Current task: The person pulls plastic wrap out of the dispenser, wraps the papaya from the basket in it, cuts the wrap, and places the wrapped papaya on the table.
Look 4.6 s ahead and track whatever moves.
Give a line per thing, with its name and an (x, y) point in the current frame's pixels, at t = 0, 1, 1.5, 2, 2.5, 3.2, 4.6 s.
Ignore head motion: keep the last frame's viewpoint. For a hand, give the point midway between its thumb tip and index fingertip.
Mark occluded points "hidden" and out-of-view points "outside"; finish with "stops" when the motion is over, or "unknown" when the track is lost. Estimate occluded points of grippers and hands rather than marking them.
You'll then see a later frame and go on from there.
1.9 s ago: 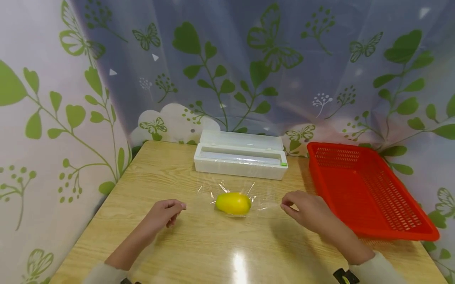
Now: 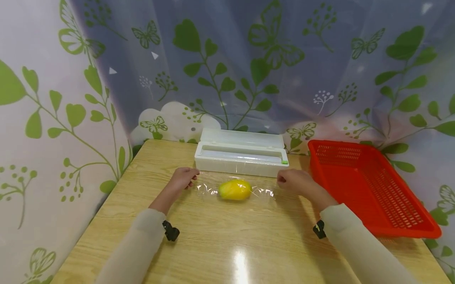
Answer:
left hand: (201, 171) (204, 177) (203, 175) (202, 176) (203, 175) (203, 175) (233, 178)
right hand: (277, 182) (275, 184) (277, 179) (273, 184) (273, 181) (274, 177) (244, 180)

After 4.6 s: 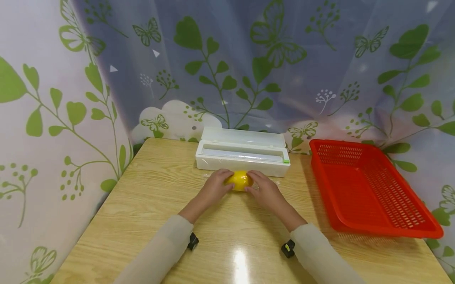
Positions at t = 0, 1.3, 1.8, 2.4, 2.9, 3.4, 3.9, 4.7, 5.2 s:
left hand: (234, 178) (235, 171) (234, 171) (235, 172) (236, 173) (245, 165) (267, 160) (286, 161) (287, 159)
right hand: (245, 179) (244, 171) (244, 171) (244, 172) (246, 173) (273, 161) (280, 157) stops

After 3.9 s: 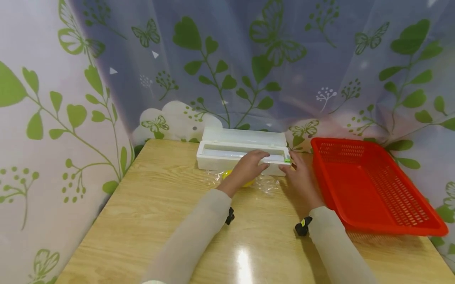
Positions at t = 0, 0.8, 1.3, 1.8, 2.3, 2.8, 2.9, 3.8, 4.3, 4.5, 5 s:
green slide cutter of the wrap dispenser: (287, 160) (287, 160) (286, 159) (285, 160) (282, 159) (261, 158) (256, 157) (221, 155) (206, 154) (202, 154) (201, 153)
left hand: (268, 159) (287, 160) (288, 158) (287, 159) (282, 159) (263, 158) (258, 157) (225, 155) (212, 154) (207, 154) (205, 153)

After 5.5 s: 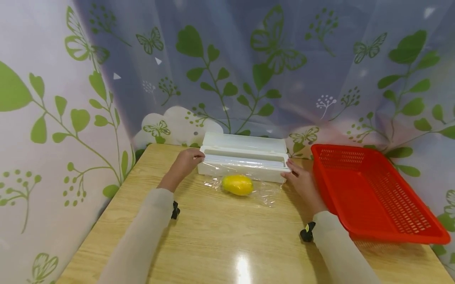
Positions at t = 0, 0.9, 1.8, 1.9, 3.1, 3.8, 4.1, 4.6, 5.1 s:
left hand: (207, 158) (211, 162) (207, 173) (206, 176) (210, 181) (214, 185) (214, 188) stops
right hand: (282, 166) (280, 170) (277, 187) (277, 192) (270, 193) (260, 196) stops

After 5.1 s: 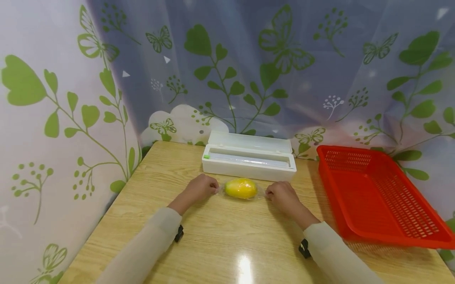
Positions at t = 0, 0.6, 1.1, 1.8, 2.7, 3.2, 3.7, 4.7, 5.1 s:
yellow papaya: (240, 189) (241, 188) (242, 188) (246, 192) (250, 199) (251, 203) stops
clear plastic wrap sheet: (241, 189) (241, 189) (242, 188) (247, 193) (251, 201) (252, 205) stops
left hand: (219, 188) (219, 183) (232, 183) (239, 182) (248, 183) (251, 187) (253, 191) stops
right hand: (265, 193) (263, 187) (247, 174) (251, 181) (256, 191) (258, 197) (261, 205) (252, 233) (251, 229)

